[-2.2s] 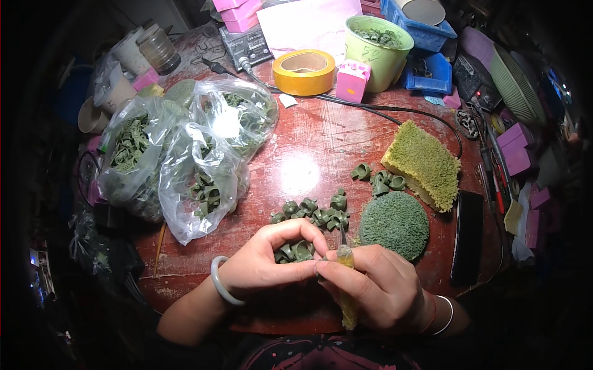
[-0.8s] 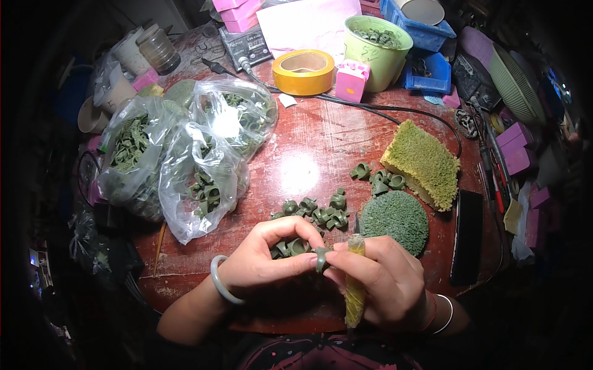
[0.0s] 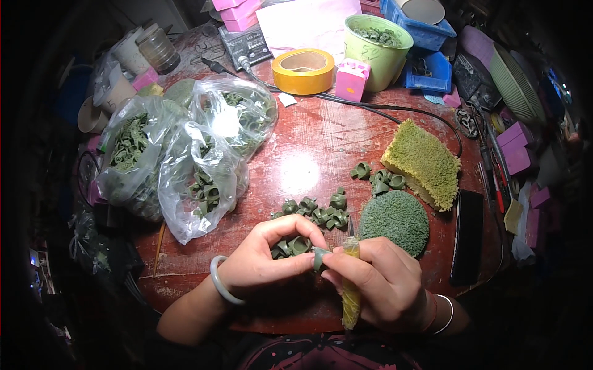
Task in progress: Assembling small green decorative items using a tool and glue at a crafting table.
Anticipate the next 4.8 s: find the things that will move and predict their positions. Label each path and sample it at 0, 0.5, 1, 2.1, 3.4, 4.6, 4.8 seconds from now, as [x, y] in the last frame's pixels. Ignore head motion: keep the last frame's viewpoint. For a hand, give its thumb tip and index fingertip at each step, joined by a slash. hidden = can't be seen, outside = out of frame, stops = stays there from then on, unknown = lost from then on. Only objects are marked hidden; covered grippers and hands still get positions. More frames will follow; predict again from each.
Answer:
yellow-wrapped pen tool with metal tip: [351, 281] [349, 282] [349, 281] [380, 271] [368, 282] stops
small green wax ring: [320, 258] [320, 258] [319, 254] [311, 242] [318, 258] [321, 255] [319, 249]
left hand: [316, 261]/[321, 246] [317, 262]/[322, 248] [315, 258]/[322, 244] [307, 244]/[308, 232] [315, 263]/[323, 242] [317, 278]/[326, 242] [317, 271]/[325, 241]
right hand: [336, 275]/[334, 257] [334, 277]/[332, 259] [335, 276]/[332, 257] [344, 271]/[346, 231] [338, 269]/[340, 252] stops

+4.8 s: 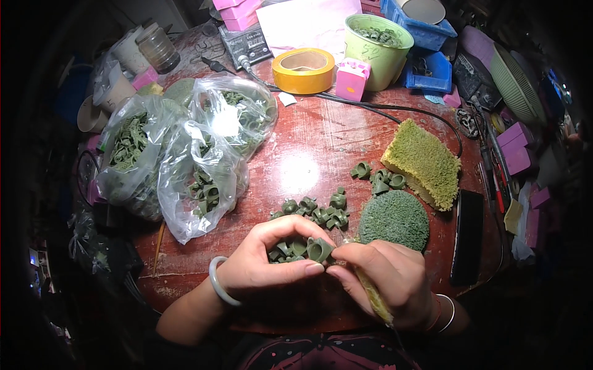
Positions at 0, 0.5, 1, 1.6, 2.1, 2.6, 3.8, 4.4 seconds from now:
yellow-wrapped pen tool with metal tip: [367, 283] [365, 284] [364, 285] [364, 286] [363, 288] [389, 269] [382, 282] [389, 274]
small green wax ring: [320, 250] [316, 243] [315, 239] [313, 237] [313, 237] [303, 243] [299, 245] [300, 247]
left hand: [317, 271]/[325, 241] [315, 260]/[321, 239] [313, 251]/[318, 236] [314, 247]/[319, 234] [312, 248]/[319, 233] [283, 248]/[312, 239] [279, 249]/[309, 242] [278, 253]/[310, 245]

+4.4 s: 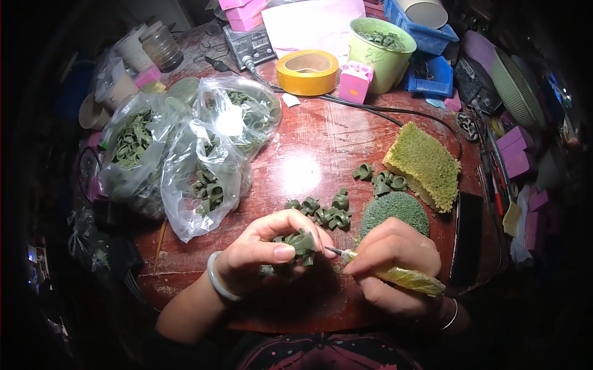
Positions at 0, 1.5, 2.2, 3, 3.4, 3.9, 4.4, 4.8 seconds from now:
yellow-wrapped pen tool with metal tip: [391, 273] [387, 280] [384, 284] [403, 286] [403, 285] [389, 281] [387, 283] [384, 287]
small green wax ring: [303, 245] [300, 252] [301, 248] [324, 251] stops
left hand: [282, 251]/[313, 243] [280, 263]/[313, 253] [283, 258]/[313, 247] [320, 270]/[336, 240] [319, 271]/[333, 243] stops
right hand: [363, 277]/[355, 268] [361, 290]/[351, 282] [359, 294]/[349, 284] [357, 307]/[348, 268] [347, 289]/[346, 256] [344, 279]/[343, 252] stops

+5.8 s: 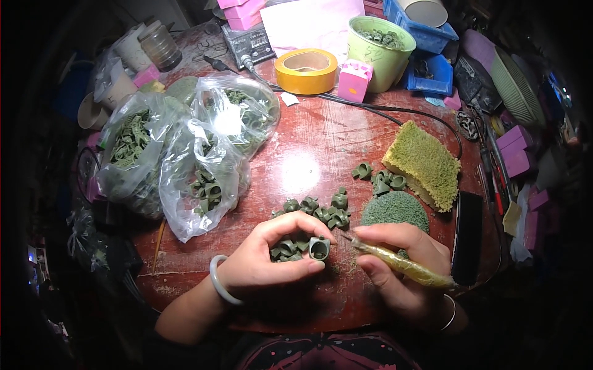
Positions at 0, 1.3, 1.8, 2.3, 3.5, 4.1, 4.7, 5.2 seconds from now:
yellow-wrapped pen tool with metal tip: [398, 263] [388, 287] [378, 289] [380, 289] [371, 286] [366, 284] [364, 281] [360, 281]
small green wax ring: [319, 249] [325, 251] [325, 255] [325, 258] [324, 260] [323, 260] [323, 259] [322, 253]
left hand: [318, 269]/[325, 236] [321, 268]/[332, 242] [320, 275]/[338, 246] unknown
right hand: [357, 263]/[362, 234] [339, 283]/[343, 261] [335, 283]/[339, 261] [336, 281]/[339, 261] [346, 269]/[337, 253] [345, 266]/[335, 250] [346, 269]/[336, 251] [351, 275]/[336, 249]

